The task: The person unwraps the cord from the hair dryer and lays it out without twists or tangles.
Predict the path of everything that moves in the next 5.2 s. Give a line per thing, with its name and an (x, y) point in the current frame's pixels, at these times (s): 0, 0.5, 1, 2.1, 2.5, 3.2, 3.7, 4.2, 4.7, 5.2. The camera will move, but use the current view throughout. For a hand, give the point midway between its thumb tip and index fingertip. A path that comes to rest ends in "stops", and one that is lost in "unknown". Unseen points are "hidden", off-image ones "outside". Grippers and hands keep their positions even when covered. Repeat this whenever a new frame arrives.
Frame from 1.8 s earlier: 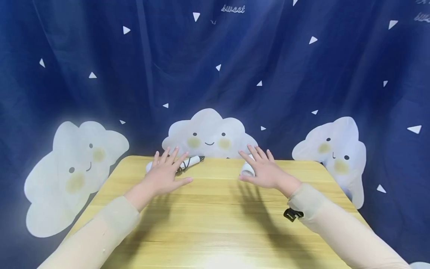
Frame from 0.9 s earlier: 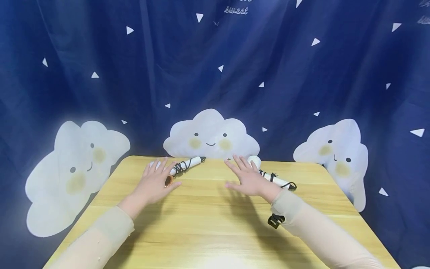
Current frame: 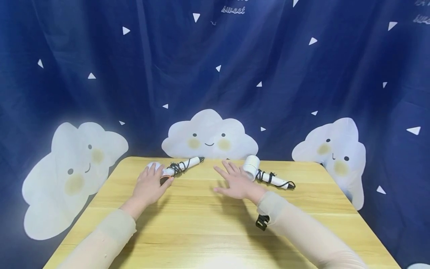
white hair dryer with orange ring and black cord: (173, 170) (173, 170) (172, 171) (172, 171) (172, 171) (173, 172) (174, 176) (176, 179) (178, 181) (180, 184)
left hand: (166, 172) (160, 169) (154, 167) (151, 171) (153, 170) (153, 173) (154, 175) (155, 177) (157, 178) (162, 180)

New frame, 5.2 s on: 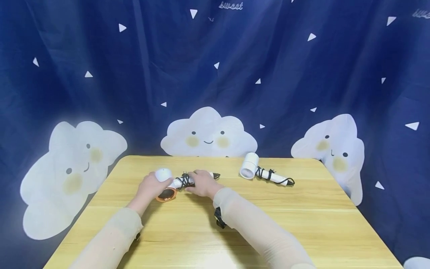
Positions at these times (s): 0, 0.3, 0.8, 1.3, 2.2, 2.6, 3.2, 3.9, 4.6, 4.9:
white hair dryer with orange ring and black cord: (179, 182) (179, 183) (181, 183) (181, 186) (183, 187) (185, 185) (187, 184) (188, 183) (190, 183) (192, 184)
left hand: (162, 179) (162, 180) (163, 180) (165, 184) (167, 185) (169, 183) (172, 183) stops
right hand: (185, 181) (185, 183) (187, 185) (188, 187) (191, 193) (194, 190) (196, 188) (197, 188) (200, 188) (201, 189)

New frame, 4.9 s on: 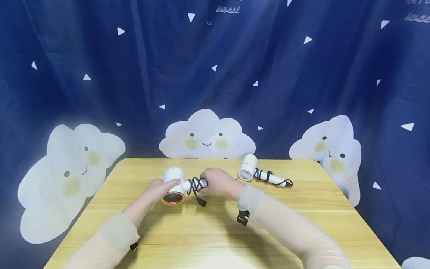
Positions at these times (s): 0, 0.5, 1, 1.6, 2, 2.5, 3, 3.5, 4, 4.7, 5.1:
right hand: (200, 191) (202, 190) (197, 186) (195, 194) (193, 197) (192, 194) (191, 188) (190, 176) (194, 168) (207, 169) (210, 171)

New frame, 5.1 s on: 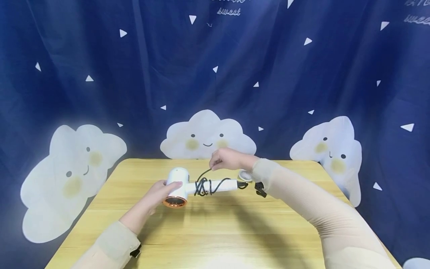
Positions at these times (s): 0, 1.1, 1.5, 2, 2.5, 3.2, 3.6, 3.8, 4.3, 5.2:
white hair dryer with orange ring and black cord: (193, 188) (190, 185) (190, 185) (188, 183) (188, 182) (186, 183) (187, 182) (189, 183) stops
right hand: (211, 171) (216, 181) (215, 188) (215, 194) (216, 197) (218, 187) (218, 173) (219, 167) (221, 148) (225, 140)

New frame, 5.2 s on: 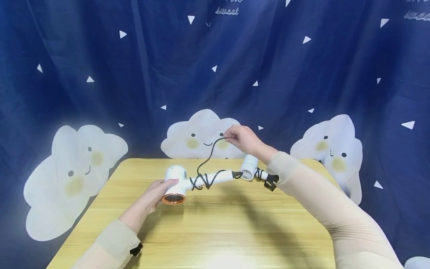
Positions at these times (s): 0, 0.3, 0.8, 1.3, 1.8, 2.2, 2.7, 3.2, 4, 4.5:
right hand: (224, 139) (225, 143) (227, 150) (230, 159) (233, 166) (236, 174) (237, 185) (237, 193) (239, 196) (234, 192)

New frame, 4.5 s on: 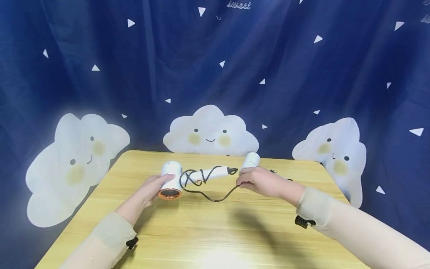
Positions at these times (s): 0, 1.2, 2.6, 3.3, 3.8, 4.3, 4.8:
right hand: (238, 190) (220, 147) (224, 146) (225, 158) (228, 168) (227, 177) (230, 181)

